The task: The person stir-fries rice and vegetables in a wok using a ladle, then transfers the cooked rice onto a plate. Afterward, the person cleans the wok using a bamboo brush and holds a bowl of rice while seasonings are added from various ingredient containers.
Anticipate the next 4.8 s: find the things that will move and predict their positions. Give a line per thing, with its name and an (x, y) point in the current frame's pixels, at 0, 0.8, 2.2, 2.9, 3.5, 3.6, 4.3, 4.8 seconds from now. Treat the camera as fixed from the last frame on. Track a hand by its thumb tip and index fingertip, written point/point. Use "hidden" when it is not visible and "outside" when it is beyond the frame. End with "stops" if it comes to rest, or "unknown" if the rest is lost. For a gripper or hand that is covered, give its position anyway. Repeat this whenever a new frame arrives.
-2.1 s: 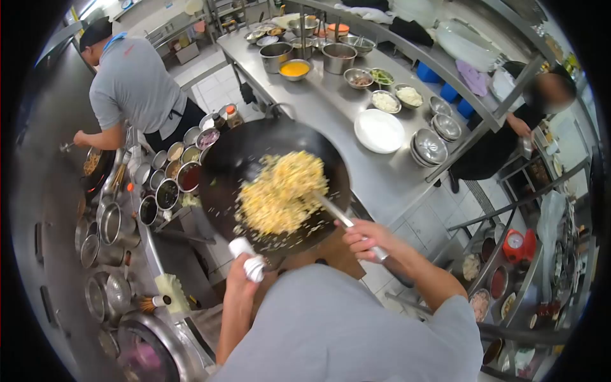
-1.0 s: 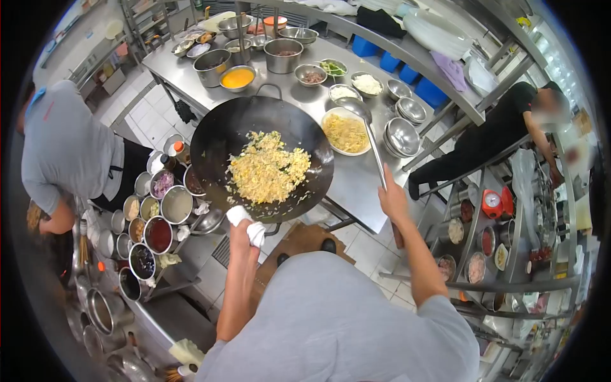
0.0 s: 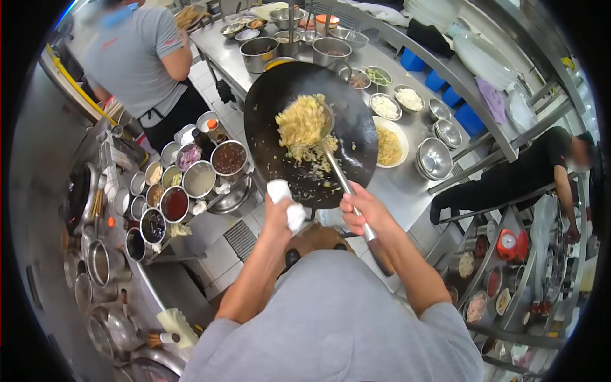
black wok: (310, 135) (299, 131) (329, 106) (333, 110) (333, 112) (336, 106) (315, 99) (239, 239)
long steel ladle: (342, 180) (406, 168) (409, 157) (366, 150) (388, 142) (391, 147) (409, 159) (301, 251)
white folded cloth: (286, 203) (284, 192) (307, 154) (314, 162) (304, 161) (309, 155) (293, 148) (252, 314)
egg fried rice: (304, 127) (385, 143) stops
left hand: (290, 200)/(284, 189) (291, 187)/(281, 179) (312, 146)/(311, 146) (319, 155)/(311, 147) (309, 152)/(305, 150) (313, 146)/(311, 145) (298, 142)/(293, 134) (252, 310)/(243, 306)
right hand: (350, 194)/(345, 181) (406, 200)/(415, 179) (430, 189)/(423, 170) (375, 179)/(378, 154) (407, 176)/(404, 158) (413, 181)/(410, 163) (420, 201)/(425, 180) (338, 265)/(339, 258)

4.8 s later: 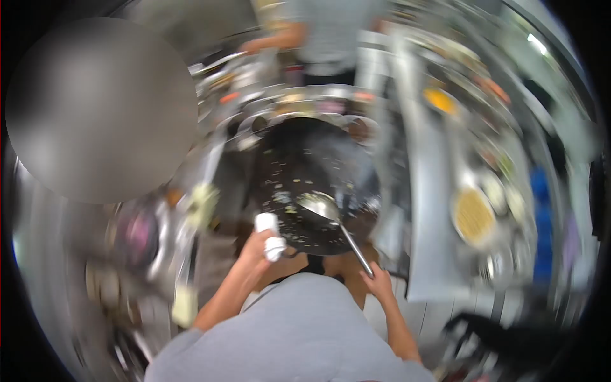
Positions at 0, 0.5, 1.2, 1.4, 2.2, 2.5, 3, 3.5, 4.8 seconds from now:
black wok: (315, 186) (155, 238) (133, 233) stops
long steel ladle: (347, 237) (167, 246) (141, 228) (152, 207) (181, 166) stops
white folded cloth: (270, 236) (161, 285) (145, 257) (156, 287) (175, 302) (176, 307) stops
bamboo wok brush: (177, 201) (177, 201) (177, 201) (177, 201) (177, 201) (177, 201) (177, 201) (177, 201) (162, 185)
left hand: (275, 233)/(272, 224) (156, 278)/(155, 279) (138, 254)/(142, 252) (146, 284)/(150, 278) (178, 301)/(164, 301) (173, 301)/(163, 302) (208, 316)/(215, 316) (246, 336)/(247, 339) (149, 311)/(151, 307)
right hand: (362, 271)/(368, 267) (201, 244)/(181, 236) (160, 232)/(150, 222) (168, 218)/(162, 206) (210, 194)/(209, 195) (221, 220)/(222, 219) (222, 223)/(224, 223) (201, 192)/(200, 189) (164, 207)/(164, 189)

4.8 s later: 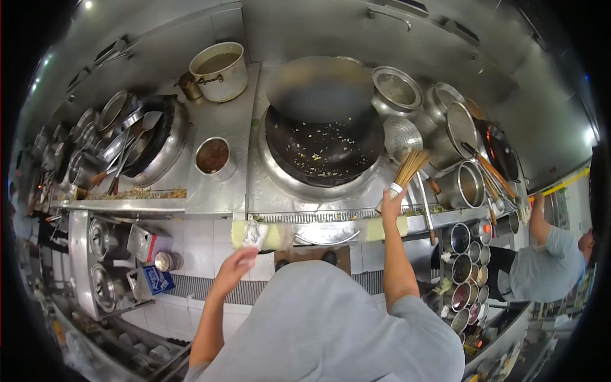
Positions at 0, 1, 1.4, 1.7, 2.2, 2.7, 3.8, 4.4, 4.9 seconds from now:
black wok: (323, 134) (319, 136) (305, 148) (321, 142) (321, 139) (323, 141) (330, 140) (320, 142) (324, 140)
bamboo wok brush: (404, 179) (418, 172) (357, 159) (327, 115) (314, 144) (337, 154) (321, 154) (349, 178) (320, 208)
left hand: (255, 259)/(258, 248) (268, 163)/(277, 159) (254, 175)/(263, 189) (276, 168)/(280, 185) (277, 151)/(276, 167) (275, 164)/(273, 181) (305, 143)/(298, 164) (291, 142)/(286, 160) (292, 132)/(287, 151)
right hand: (379, 190)/(399, 182) (405, 185)/(412, 175) (362, 185)/(371, 162) (323, 135)/(331, 125) (330, 181)/(339, 157) (323, 166)/(335, 151) (338, 186)/(350, 163) (343, 202)/(358, 184) (344, 231)/(349, 210)

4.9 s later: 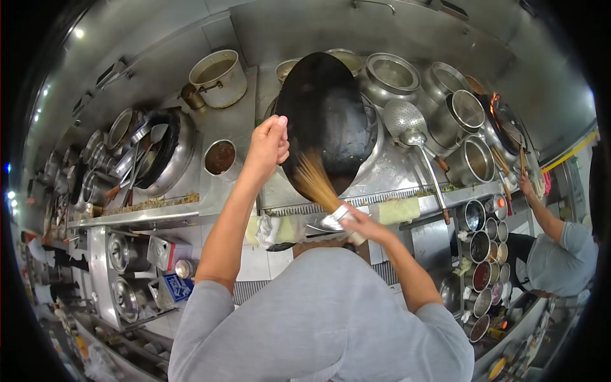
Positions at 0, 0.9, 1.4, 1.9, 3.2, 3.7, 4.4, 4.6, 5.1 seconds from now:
long steel ladle: (429, 170) (429, 170) (429, 170) (401, 158) (363, 175) (360, 174) (384, 157) (385, 163) (392, 181)
bamboo wok brush: (327, 194) (414, 196) (447, 194) (431, 194) (449, 175) (444, 193) (450, 187) (441, 189) (430, 192)
left hand: (282, 117)/(280, 135) (304, 157)/(310, 164) (349, 214)/(351, 213) (395, 179)/(388, 179) (316, 191)/(309, 182) (310, 192)/(303, 183) (340, 182)/(329, 179) (340, 185)/(333, 190) (357, 195)/(360, 210)
right hand: (351, 214)/(356, 193) (400, 221)/(407, 213) (440, 218)/(445, 210) (419, 227)/(426, 215) (448, 205)/(459, 182) (448, 209)/(451, 191) (434, 211)/(449, 198) (429, 211)/(443, 200) (419, 211)/(434, 198)

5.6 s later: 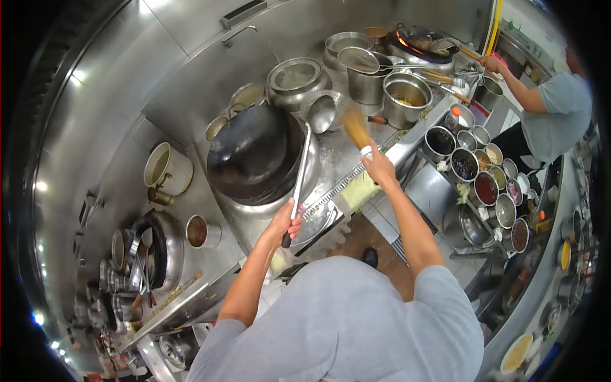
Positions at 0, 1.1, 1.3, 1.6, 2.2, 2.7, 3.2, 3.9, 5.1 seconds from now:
long steel ladle: (305, 162) (356, 130) (361, 114) (361, 114) (354, 125) (354, 128) (370, 142) stops
bamboo wok brush: (361, 137) (398, 154) (375, 147) (344, 156) (335, 177) stops
left hand: (291, 196)/(304, 208) (374, 153)/(363, 151) (371, 176)/(365, 171) (333, 232)/(334, 229) (316, 236)/(315, 232) (292, 213)/(288, 203) (291, 199)/(278, 179) (347, 211)/(348, 195) (544, 336)/(545, 337)
right hand: (360, 157)/(374, 139) (397, 174)/(406, 155) (381, 166)/(387, 144) (350, 167)/(353, 152) (380, 140)/(383, 130) (373, 147)/(373, 144) (388, 230)/(393, 221) (403, 337)/(412, 334) (482, 380)/outside

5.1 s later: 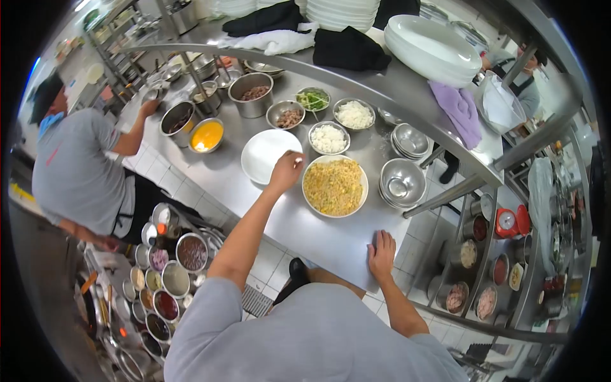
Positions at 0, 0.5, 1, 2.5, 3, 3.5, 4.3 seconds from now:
steel bowl of white rice: (328, 138) (325, 142) (312, 136) (162, 339) (154, 323) (148, 289) (142, 296)
small metal seasoning spoon: hidden hidden hidden (135, 281) (120, 285) (127, 228) (126, 210)
left hand: (301, 162)/(303, 154) (318, 124)/(314, 124) (290, 139)/(288, 142) (158, 354)/(161, 358) (151, 338)/(154, 342) (144, 304)/(145, 306) (140, 311)/(141, 313)
right hand: (371, 244)/(380, 229) (376, 243)/(384, 230) (375, 239)/(383, 227) (128, 276)/(131, 275) (123, 281)/(122, 280) (134, 228)/(135, 227) (129, 200)/(131, 201)

